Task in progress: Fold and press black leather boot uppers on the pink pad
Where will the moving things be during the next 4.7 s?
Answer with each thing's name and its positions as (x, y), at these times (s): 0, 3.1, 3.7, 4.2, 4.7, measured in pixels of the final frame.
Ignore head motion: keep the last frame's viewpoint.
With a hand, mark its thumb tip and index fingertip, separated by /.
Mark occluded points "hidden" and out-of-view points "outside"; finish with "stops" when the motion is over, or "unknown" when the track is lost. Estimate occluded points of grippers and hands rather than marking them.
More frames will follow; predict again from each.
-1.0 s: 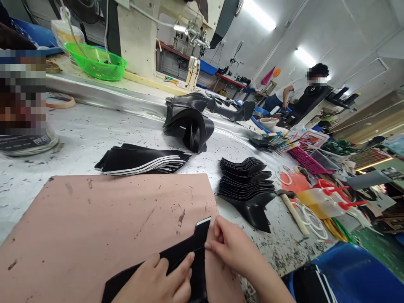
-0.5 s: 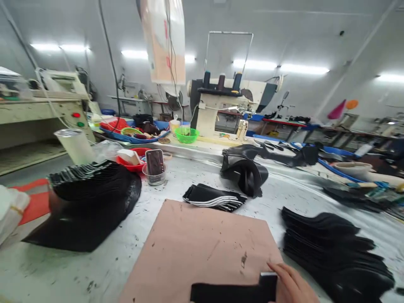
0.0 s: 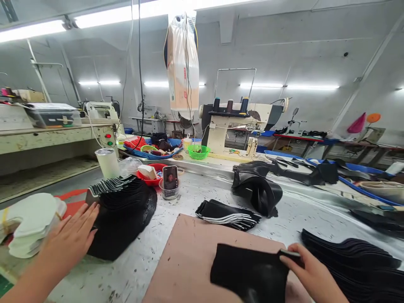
large black leather boot panel: (112, 231) outside outside outside outside
left hand: (92, 227)/(98, 208) outside outside outside outside
right hand: (283, 254)/(285, 256) outside outside outside outside

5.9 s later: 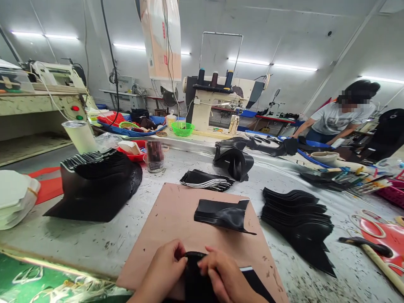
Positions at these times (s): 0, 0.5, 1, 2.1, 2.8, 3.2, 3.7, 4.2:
black leather upper piece with tab: (222, 215) (222, 215) (224, 209) (208, 230) (211, 232) (215, 236) (214, 234) (213, 233)
large black leather boot panel: (218, 284) (224, 279) (214, 278) (209, 280) (220, 283) (224, 285) (237, 293) (245, 295)
left hand: (185, 259)/(184, 260) (181, 261)/(193, 259) (193, 299)/(191, 270) (194, 297)/(193, 268) outside/(194, 268) (200, 297)/(198, 259) (213, 300)/(211, 250) outside/(223, 256)

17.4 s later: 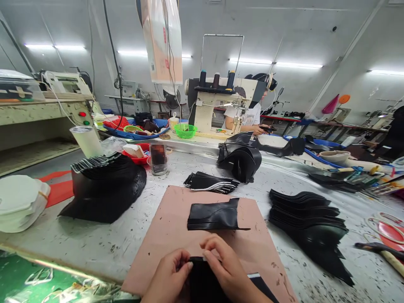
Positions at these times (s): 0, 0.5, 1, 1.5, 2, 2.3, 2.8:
black leather upper piece with tab: (215, 216) (215, 216) (212, 213) (213, 231) (212, 233) (210, 234) (217, 234)
large black leather boot panel: (215, 284) (218, 275) (215, 278) (211, 281) (210, 284) (215, 282) (228, 288)
left hand: (193, 262)/(192, 269) (182, 258)/(191, 260) unknown
right hand: (206, 251)/(205, 261) (247, 238)/(245, 234) (214, 240)/(208, 234) (209, 255)/(199, 249) (207, 260)/(199, 253) (222, 244)/(216, 240) (237, 257)/(233, 243)

